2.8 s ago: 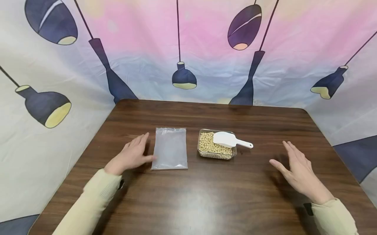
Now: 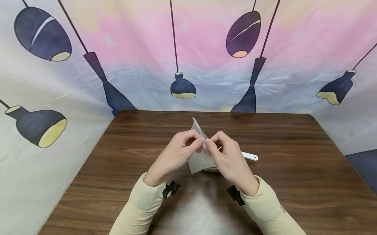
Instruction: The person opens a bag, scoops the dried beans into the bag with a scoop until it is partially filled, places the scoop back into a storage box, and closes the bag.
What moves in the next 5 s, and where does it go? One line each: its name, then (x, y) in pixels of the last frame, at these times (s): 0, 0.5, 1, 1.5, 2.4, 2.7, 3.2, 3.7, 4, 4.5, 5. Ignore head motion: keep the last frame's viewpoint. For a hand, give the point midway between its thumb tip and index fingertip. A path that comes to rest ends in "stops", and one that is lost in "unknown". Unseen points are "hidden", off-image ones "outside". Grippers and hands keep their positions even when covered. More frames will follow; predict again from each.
clear plastic zip bag: (200, 149) (201, 149) (201, 141) (203, 138) (196, 142) (194, 146) (195, 148) (192, 145) (192, 147) (189, 149) (189, 149)
white plastic scoop: (245, 155) (245, 155) (245, 155) (245, 155) (245, 155) (245, 155) (245, 155) (245, 155) (245, 155) (240, 163) (253, 173)
left hand: (198, 144) (199, 147) (196, 148) (200, 140) (196, 138) (197, 137) (199, 137) (192, 132) (193, 137) (189, 139) (189, 139)
right hand: (202, 144) (205, 146) (211, 138) (209, 134) (194, 162) (194, 159) (198, 149) (247, 144) (244, 157) (248, 151) (249, 147)

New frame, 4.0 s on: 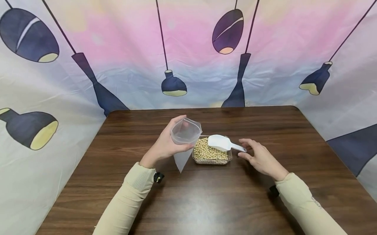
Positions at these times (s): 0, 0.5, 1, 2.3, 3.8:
white plastic scoop: (223, 144) (224, 141) (233, 143) (225, 148) (208, 117)
right hand: (235, 148) (237, 142) (238, 138) (238, 146) (230, 113)

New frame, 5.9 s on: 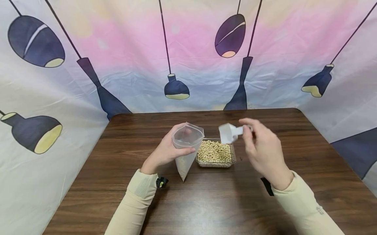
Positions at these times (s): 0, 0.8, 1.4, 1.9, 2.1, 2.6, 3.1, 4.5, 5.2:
white plastic scoop: (230, 133) (228, 152) (227, 153) (227, 147) (233, 135) (224, 117) (215, 118) (218, 119) (225, 123)
right hand: (239, 124) (239, 144) (238, 150) (243, 147) (249, 136) (248, 116) (239, 114) (240, 117) (236, 118)

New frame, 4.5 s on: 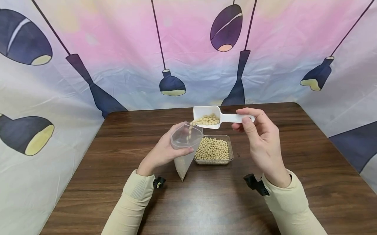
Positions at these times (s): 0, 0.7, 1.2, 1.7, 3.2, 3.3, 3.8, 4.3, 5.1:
white plastic scoop: (213, 117) (222, 122) (225, 138) (223, 142) (225, 127) (225, 124) (212, 121) (212, 118) (212, 118)
right hand: (237, 115) (233, 117) (228, 129) (231, 132) (239, 121) (240, 118) (233, 114) stops

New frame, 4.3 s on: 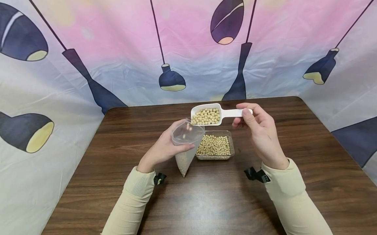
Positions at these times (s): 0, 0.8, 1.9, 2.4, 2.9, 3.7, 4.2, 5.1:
white plastic scoop: (213, 114) (213, 115) (229, 118) (231, 144) (224, 146) (221, 146) (225, 138) (212, 121)
left hand: (187, 134) (186, 133) (184, 131) (180, 132) (177, 135) stops
right hand: (236, 108) (235, 110) (244, 109) (230, 129) (234, 142) (238, 144) (241, 140) (240, 120)

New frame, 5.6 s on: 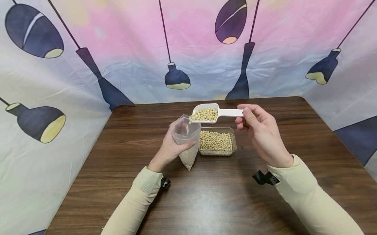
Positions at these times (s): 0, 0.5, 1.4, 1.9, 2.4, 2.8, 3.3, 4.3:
white plastic scoop: (211, 113) (210, 111) (228, 126) (229, 136) (224, 139) (222, 140) (222, 135) (217, 117)
right hand: (236, 109) (234, 106) (233, 118) (234, 126) (235, 134) (234, 135) (239, 133) (238, 113)

